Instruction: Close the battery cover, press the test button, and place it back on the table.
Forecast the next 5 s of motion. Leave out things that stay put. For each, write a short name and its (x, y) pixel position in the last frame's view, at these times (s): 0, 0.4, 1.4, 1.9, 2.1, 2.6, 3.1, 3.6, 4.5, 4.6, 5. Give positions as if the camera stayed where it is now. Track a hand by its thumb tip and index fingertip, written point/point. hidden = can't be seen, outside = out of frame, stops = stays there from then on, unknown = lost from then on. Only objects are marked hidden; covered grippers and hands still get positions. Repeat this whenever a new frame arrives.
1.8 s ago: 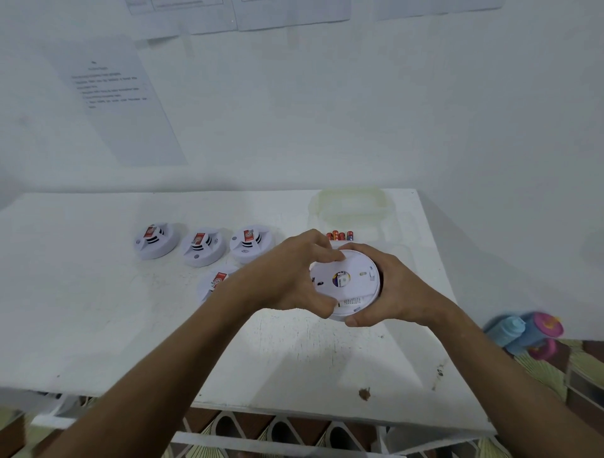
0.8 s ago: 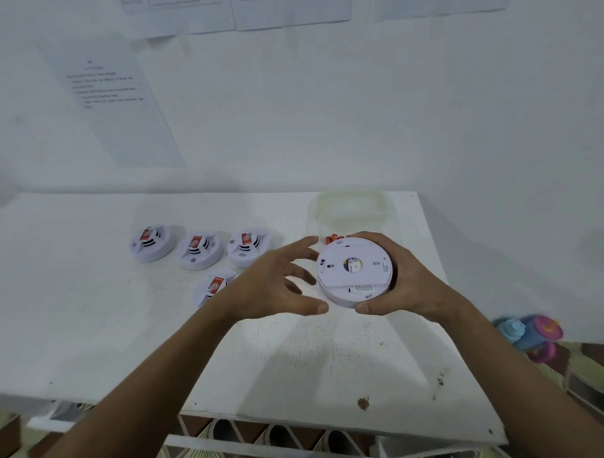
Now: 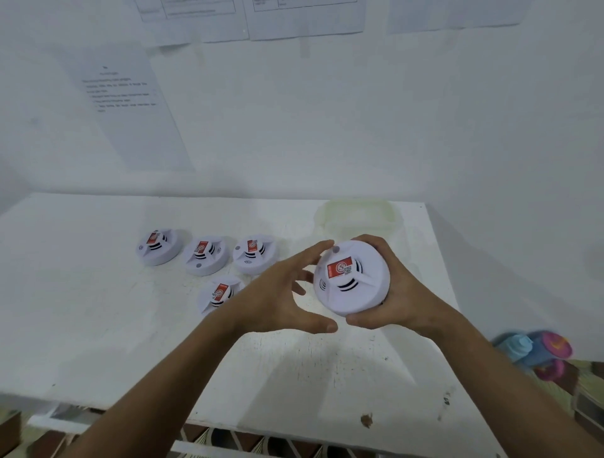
white smoke alarm with red label: (351, 278) (300, 284) (151, 266) (146, 265) (137, 271) (126, 280) (126, 280) (128, 280) (134, 282) (136, 283) (148, 291)
left hand: (338, 318)/(338, 242) (294, 322)/(292, 253) (124, 293)/(150, 241) (111, 291)/(138, 235) (105, 298)/(135, 245) (96, 307)/(129, 251) (97, 307)/(130, 250) (98, 308)/(129, 253) (111, 308)/(123, 256) (114, 309)/(125, 257) (127, 315)/(147, 273)
right hand: (345, 319)/(347, 249) (299, 330)/(297, 246) (136, 297)/(152, 236) (131, 298)/(161, 241) (116, 307)/(146, 245) (105, 315)/(125, 254) (103, 313)/(129, 253) (107, 311)/(138, 253) (121, 310)/(152, 259) (124, 312)/(154, 261) (128, 318)/(156, 271)

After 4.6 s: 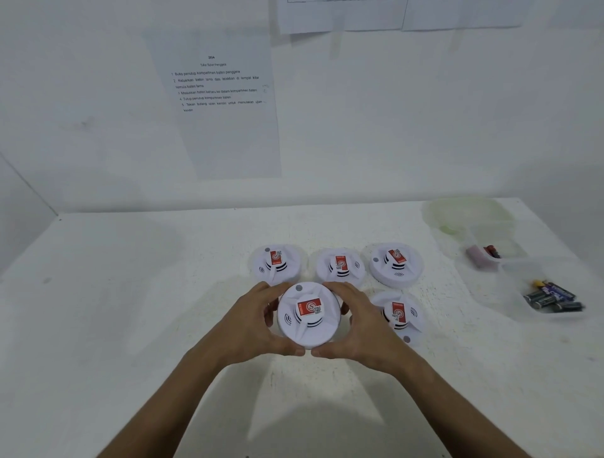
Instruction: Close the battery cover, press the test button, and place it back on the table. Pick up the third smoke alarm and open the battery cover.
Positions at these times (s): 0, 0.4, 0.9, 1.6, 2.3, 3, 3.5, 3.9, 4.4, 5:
white smoke alarm with red label: (277, 263) (277, 263) (277, 263) (274, 264) (353, 233) (588, 243) outside (602, 251) (596, 256) (584, 267)
white plastic battery cover: hidden hidden hidden hidden hidden (565, 242) (599, 239) (589, 249) (583, 254) (587, 266)
left hand: (307, 349)/(306, 285) (306, 353)/(304, 300) (304, 350)/(301, 303) (267, 289)/(266, 257) (347, 260)/(344, 213) (595, 270)/(566, 209) outside/(599, 207) (600, 283)/(598, 218) outside/(584, 228) outside/(569, 257)
right hand: (309, 350)/(320, 286) (305, 357)/(310, 296) (306, 353)/(312, 299) (279, 294)/(286, 255) (358, 267)/(355, 209) (584, 282)/(570, 213) outside/(601, 212) outside/(584, 216) (590, 298)/(577, 227) (569, 306)/(556, 237)

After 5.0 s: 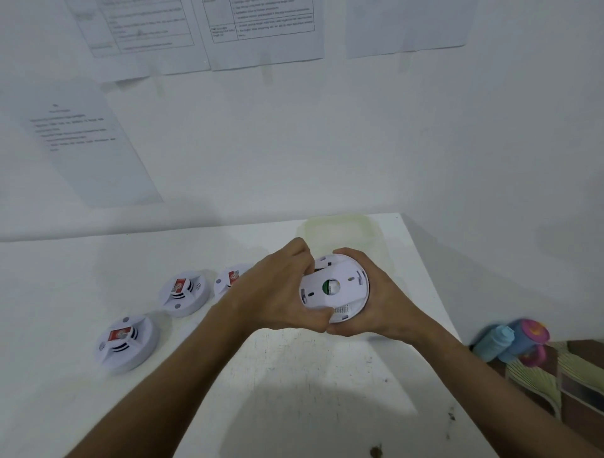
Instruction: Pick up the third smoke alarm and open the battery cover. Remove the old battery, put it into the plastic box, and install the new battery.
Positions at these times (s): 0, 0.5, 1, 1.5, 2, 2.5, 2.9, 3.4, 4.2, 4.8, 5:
white smoke alarm with red label: (335, 288) (365, 302) (357, 310) (357, 303) (361, 295) (379, 279) (411, 271) (408, 269) (390, 263) (392, 264) (403, 262)
white plastic battery cover: (332, 287) (288, 347) (298, 362) stops
green AA battery: hidden (344, 301) (336, 311) (337, 303) (339, 298) (356, 285) (344, 243) (348, 270) hidden hidden (346, 270)
green AA battery: hidden (353, 301) (346, 310) (346, 303) (349, 295) (366, 274) (401, 268) (398, 267) (381, 261) (381, 258) (372, 234)
left hand: (331, 314)/(311, 279) (291, 375)/(267, 343) (309, 341)/(303, 305) (343, 319)/(333, 298) (343, 309)/(343, 282) (362, 290)/(364, 286) (338, 235)/(343, 234) (343, 250)/(348, 255) (385, 293)/(382, 245) (386, 257)/(375, 249) (371, 231)/(361, 225)
right hand: (328, 327)/(330, 258) (363, 350)/(357, 275) (360, 360)/(350, 285) (354, 343)/(349, 271) (358, 332)/(352, 265) (368, 313)/(372, 254) (402, 309)/(408, 249) (401, 307)/(404, 248) (381, 291)/(384, 241) (385, 295)/(384, 239) (397, 299)/(399, 241)

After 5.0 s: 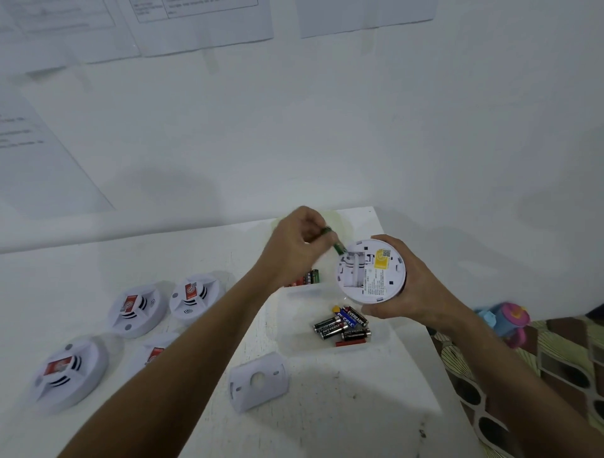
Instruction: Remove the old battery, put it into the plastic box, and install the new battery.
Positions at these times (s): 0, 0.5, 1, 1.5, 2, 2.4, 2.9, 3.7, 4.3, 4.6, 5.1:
white smoke alarm with red label: (371, 271) (388, 280) (397, 303) (404, 322) (390, 314) (383, 305) (375, 306) (405, 318) (370, 314) (344, 314) (301, 325)
green AA battery: (335, 242) (324, 272) (330, 274) stops
black AA battery: (326, 324) (326, 324) (326, 324) (331, 320) (355, 303) (358, 301) (350, 300) (382, 315) (343, 318) (317, 316) (277, 332)
black AA battery: (332, 330) (332, 330) (332, 330) hidden hidden hidden hidden (338, 326) (350, 293) (328, 313) (290, 325)
left hand: (335, 238)/(324, 232) (329, 268)/(323, 260) (337, 314)/(335, 306) (333, 326)/(340, 309) (364, 309)/(369, 294) (357, 316)/(360, 306) (357, 320)/(352, 292) (341, 337)/(342, 315) (357, 301)/(354, 283) (335, 364)/(334, 291) (290, 367)/(289, 302)
right hand: (365, 313)/(366, 247) (382, 323)/(384, 255) (391, 350)/(391, 273) (398, 373)/(399, 291) (380, 363)/(381, 282) (375, 353)/(375, 277) (371, 351)/(366, 277) (400, 366)/(399, 290) (363, 363)/(360, 286) (344, 366)/(333, 285) (303, 377)/(287, 296)

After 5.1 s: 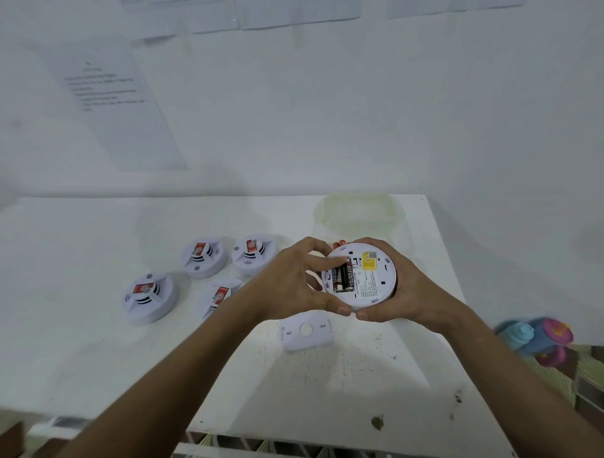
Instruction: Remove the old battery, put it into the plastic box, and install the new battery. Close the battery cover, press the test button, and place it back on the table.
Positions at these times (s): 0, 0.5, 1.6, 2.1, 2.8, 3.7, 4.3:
white smoke alarm with red label: (360, 276) (374, 285) (379, 284) (378, 281) (374, 285) (371, 293) (368, 283)
white plastic battery cover: (307, 330) (305, 330) (325, 253) (363, 269) (372, 280) (370, 290) (372, 281)
black AA battery: (339, 278) (353, 284) (356, 283) hidden hidden hidden hidden
black AA battery: (348, 276) (363, 283) (365, 283) hidden hidden hidden hidden
left hand: (349, 307)/(349, 256) (306, 351)/(301, 297) (339, 266)/(321, 238) (361, 291)/(361, 248) (368, 301)/(371, 254) (352, 313)/(372, 261) (351, 308)/(352, 251)
right hand: (358, 318)/(348, 250) (375, 331)/(365, 260) (376, 330)/(368, 258) (375, 326)/(366, 251) (372, 330)/(364, 254) (375, 340)/(357, 263) (367, 332)/(367, 250)

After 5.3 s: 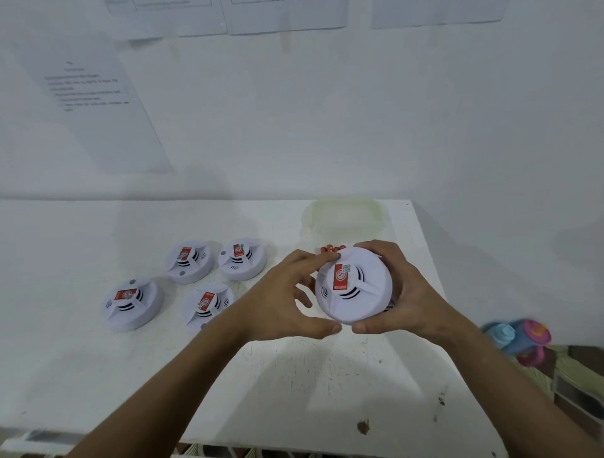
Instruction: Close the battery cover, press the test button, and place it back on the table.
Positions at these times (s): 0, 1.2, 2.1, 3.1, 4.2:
white smoke alarm with red label: (354, 285) (112, 255) (90, 238) stops
left hand: (342, 326)/(342, 251) (94, 289)/(114, 229) (73, 270)/(91, 210) (77, 269)/(83, 222) (80, 267)/(79, 220)
right hand: (351, 326)/(352, 251) (112, 292)/(127, 228) (84, 272)/(102, 214) (94, 272)/(110, 224) (89, 269)/(114, 222)

